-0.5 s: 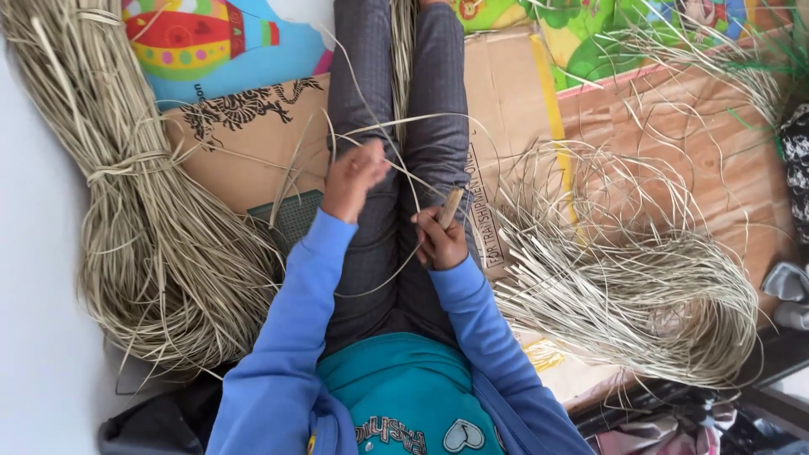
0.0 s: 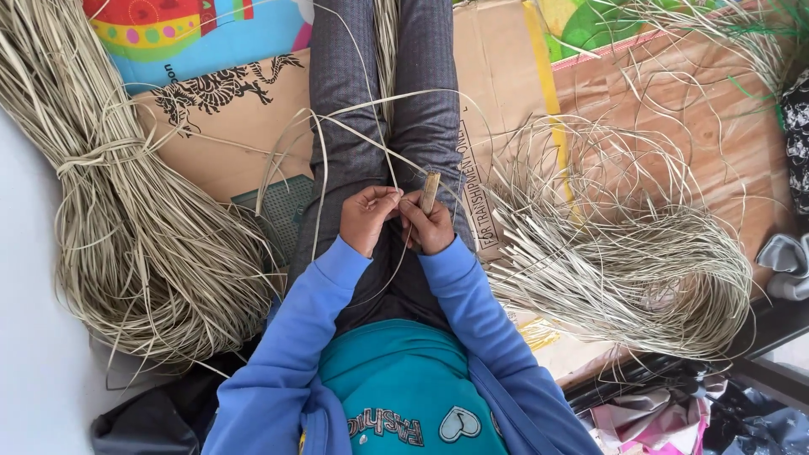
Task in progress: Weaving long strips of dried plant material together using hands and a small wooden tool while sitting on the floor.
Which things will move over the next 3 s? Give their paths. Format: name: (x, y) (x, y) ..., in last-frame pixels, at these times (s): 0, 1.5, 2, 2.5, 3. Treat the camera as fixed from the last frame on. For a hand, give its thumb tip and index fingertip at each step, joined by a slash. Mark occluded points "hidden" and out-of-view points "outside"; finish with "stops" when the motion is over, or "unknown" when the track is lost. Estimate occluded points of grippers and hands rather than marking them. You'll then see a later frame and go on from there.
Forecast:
small wooden tool: (429, 195) (431, 200) (424, 209) (420, 222) (418, 242)
long thin dried plant strip: (396, 187) (400, 190) (393, 195) (382, 187) (370, 189)
left hand: (398, 197)/(398, 192) (394, 176)/(400, 176) (391, 175)/(391, 168) (368, 117)/(369, 113) (338, 91)/(342, 85)
right hand: (406, 203)/(402, 209) (407, 206)/(400, 207) (402, 218)/(398, 220) (399, 233)/(395, 234) (400, 257)/(397, 257)

